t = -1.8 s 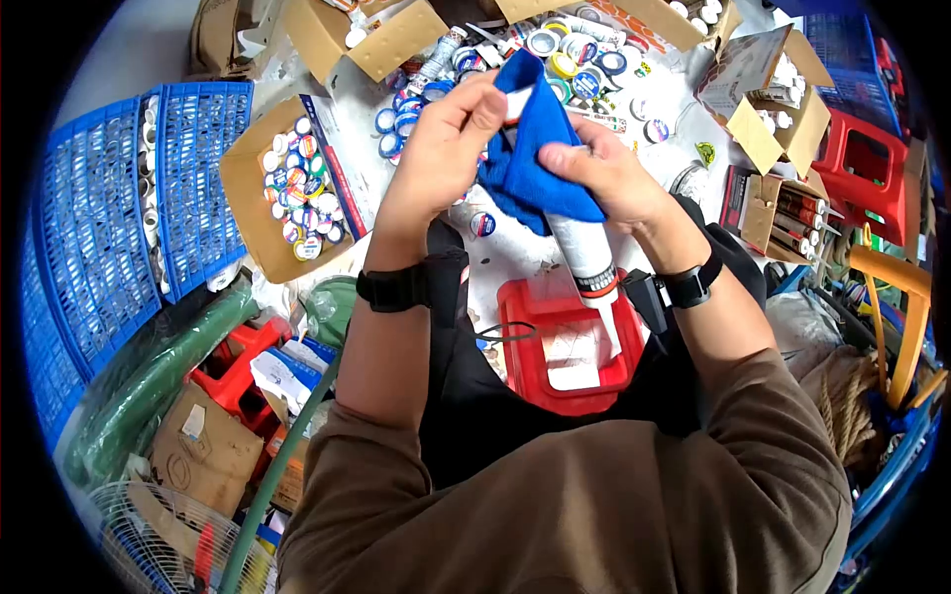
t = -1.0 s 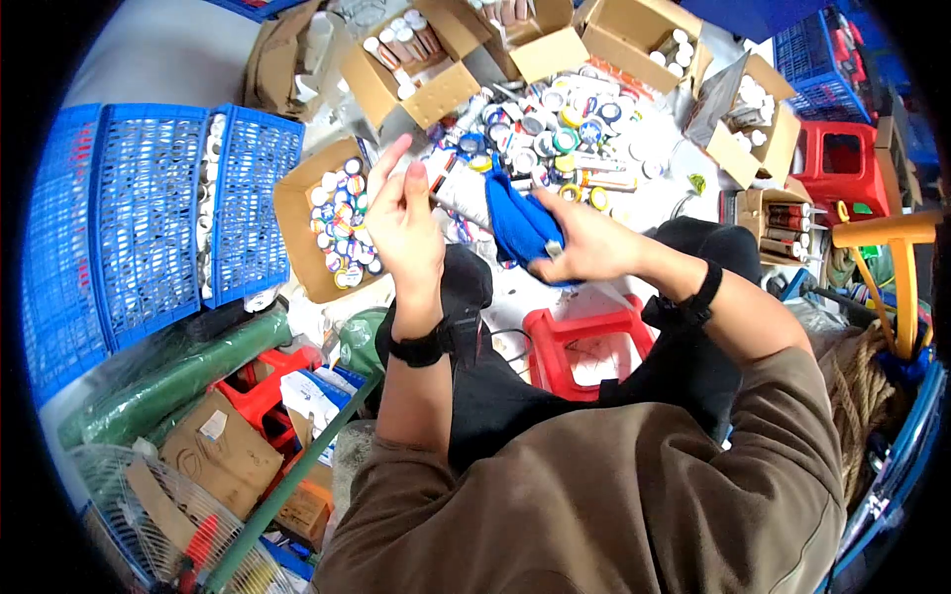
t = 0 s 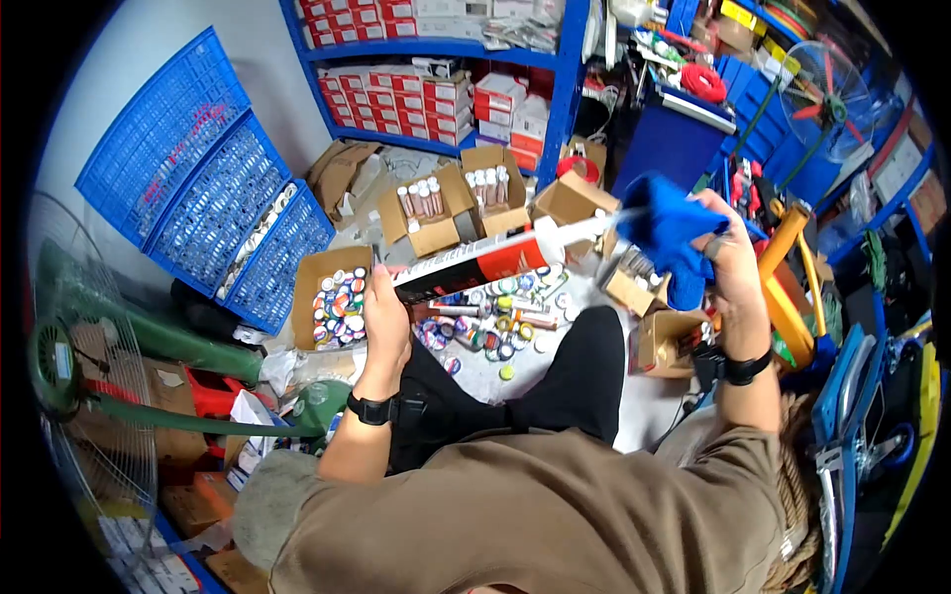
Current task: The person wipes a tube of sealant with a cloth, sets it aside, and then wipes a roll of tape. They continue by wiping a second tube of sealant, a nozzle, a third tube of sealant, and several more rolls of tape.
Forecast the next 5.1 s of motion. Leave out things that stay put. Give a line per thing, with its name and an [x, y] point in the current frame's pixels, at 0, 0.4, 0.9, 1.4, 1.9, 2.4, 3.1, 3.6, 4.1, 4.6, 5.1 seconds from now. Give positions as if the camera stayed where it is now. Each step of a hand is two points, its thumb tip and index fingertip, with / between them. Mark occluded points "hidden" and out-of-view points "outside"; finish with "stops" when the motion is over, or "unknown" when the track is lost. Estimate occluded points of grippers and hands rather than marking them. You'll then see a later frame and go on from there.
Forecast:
blue cloth: [669, 235] [608, 162] [497, 221] [584, 167] [503, 214] [512, 249] [510, 206] [507, 225] [470, 236] [486, 296] [533, 277]
red and black sealant tube with white nozzle: [483, 263] [555, 238] [536, 226] [512, 230] [540, 213] [462, 240] [451, 247] [468, 256] [444, 226] [420, 241] [507, 285]
left hand: [379, 264]/[407, 269] [453, 252]/[487, 263] [491, 280]/[505, 297] [458, 268]/[453, 261] [493, 296]/[471, 261] [486, 261]/[465, 206] [447, 262]/[462, 198] [463, 247]/[480, 207] [457, 242]/[461, 211] [364, 212]/[410, 187] [493, 275]/[508, 267]
right hand: [684, 233]/[678, 203] [656, 204]/[618, 167] [519, 272]/[493, 202] [582, 184]/[568, 157] [499, 246]/[512, 204] [486, 285]/[494, 219] [530, 226]/[508, 177] [508, 243]/[493, 209] [470, 282]/[450, 243] [483, 348]/[476, 321] [501, 294]/[532, 257]

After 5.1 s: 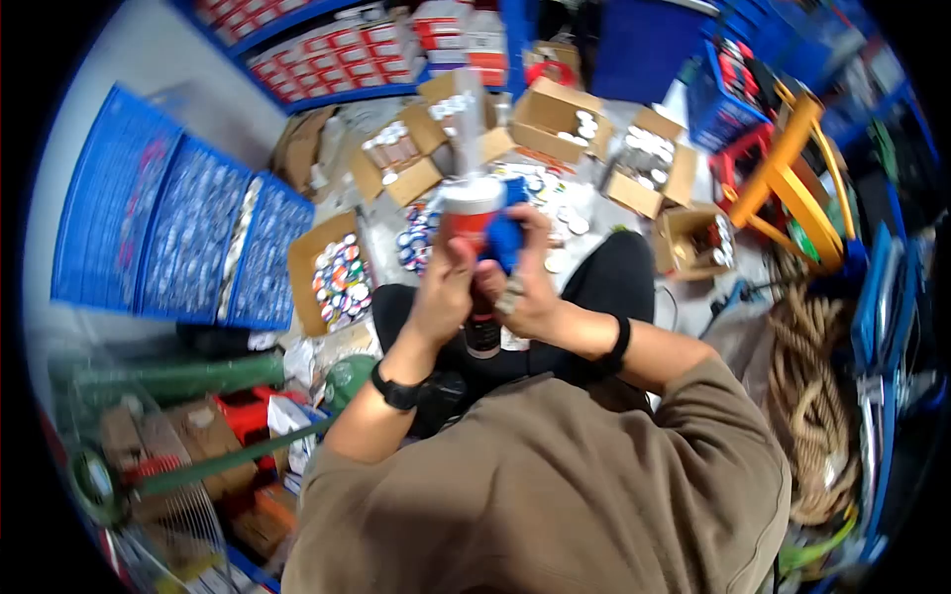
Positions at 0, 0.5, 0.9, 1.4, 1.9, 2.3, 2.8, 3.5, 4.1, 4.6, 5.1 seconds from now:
blue cloth: [507, 230] [579, 273] [532, 221] [553, 223] [573, 219] [577, 215] [535, 193] [494, 198] [489, 198] [492, 201] [508, 148]
red and black sealant tube with white nozzle: [474, 252] [578, 259] [728, 200] [716, 238] [708, 244] [708, 244] [712, 223] hidden hidden hidden hidden
tape roll with blue, red and white label: [579, 225] [579, 225] [579, 225] [579, 225] [579, 225] [579, 225] [579, 225] [575, 224] [584, 230] [558, 215] [517, 194]
left hand: [458, 238]/[479, 218] [557, 289]/[528, 232] [514, 200]/[505, 193] [530, 190]/[534, 194] [568, 203]/[550, 200] [576, 202]/[554, 194] [528, 196]/[507, 182] [480, 184]/[483, 192] [474, 188]/[474, 193] [482, 195]/[478, 195] [507, 170]/[499, 148]
right hand: [471, 263]/[501, 203] [591, 214]/[586, 197] [727, 198]/[731, 193] [723, 239]/[723, 234] [718, 238]/[721, 239] [725, 237]/[730, 239] [691, 204]/[692, 204] [578, 223]/[584, 216] [577, 239]/[582, 225] [577, 224]/[582, 217] [512, 140]/[507, 124]

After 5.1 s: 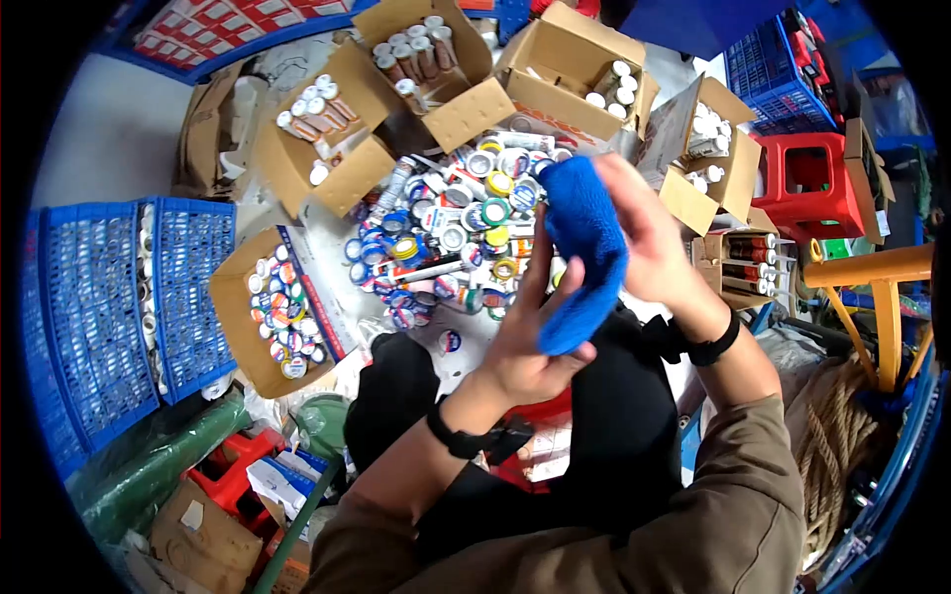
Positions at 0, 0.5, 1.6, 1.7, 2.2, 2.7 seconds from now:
blue cloth: [584, 249] [407, 291] [272, 314] [244, 323] [240, 326] [263, 314]
tape roll with blue, red and white label: [544, 246] [415, 290] [269, 311] [284, 264] hidden hidden
left hand: [582, 327]/[556, 240] [354, 281]/[422, 240] [235, 308]/[261, 280] [216, 329]/[238, 298] [222, 328]/[227, 313] [244, 311]/[248, 293]
right hand: [591, 220]/[573, 159] [440, 318]/[393, 255] [277, 325]/[248, 281] [284, 286]/[277, 249] [322, 313]/[306, 290] [413, 261]/[407, 238]

